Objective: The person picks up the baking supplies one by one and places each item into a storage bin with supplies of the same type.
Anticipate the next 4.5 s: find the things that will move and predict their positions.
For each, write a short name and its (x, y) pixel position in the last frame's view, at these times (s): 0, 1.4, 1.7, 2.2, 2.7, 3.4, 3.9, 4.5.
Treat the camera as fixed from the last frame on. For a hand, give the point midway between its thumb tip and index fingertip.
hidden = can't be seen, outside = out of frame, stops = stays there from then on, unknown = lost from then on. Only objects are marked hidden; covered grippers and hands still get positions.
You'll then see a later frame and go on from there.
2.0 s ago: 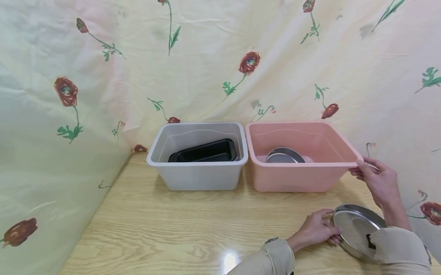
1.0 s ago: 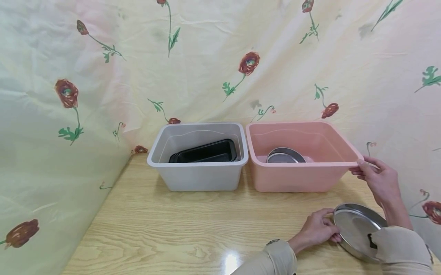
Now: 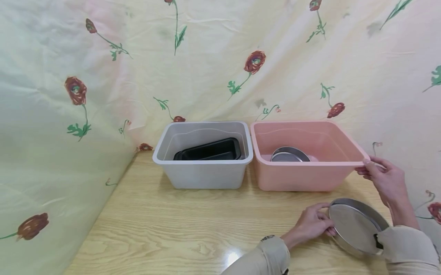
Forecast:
round metal flour sieve: (359, 227) (338, 216) (336, 214) (334, 213) (331, 210) (330, 207) (331, 206) (335, 205)
left hand: (342, 214) (320, 204) (318, 203) (314, 201) (312, 199) (311, 196) (311, 195) (313, 193)

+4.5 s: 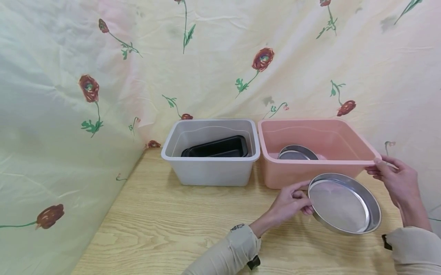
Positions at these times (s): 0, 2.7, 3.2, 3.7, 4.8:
round metal flour sieve: (345, 204) (347, 179) (343, 169) (336, 159) (320, 147)
left hand: (322, 192) (321, 169) (317, 161) (312, 154) (304, 145)

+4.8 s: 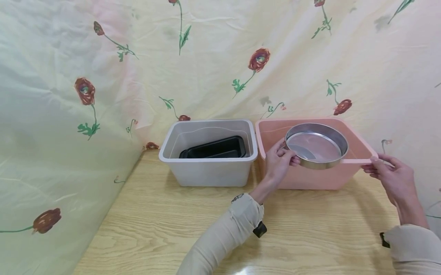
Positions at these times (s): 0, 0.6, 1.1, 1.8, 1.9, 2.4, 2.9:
round metal flour sieve: (316, 146) (313, 142) (312, 138) (308, 134) (305, 138) (301, 153) (301, 153)
left hand: (301, 144) (299, 141) (298, 137) (299, 133) (298, 134) (293, 133) (277, 141)

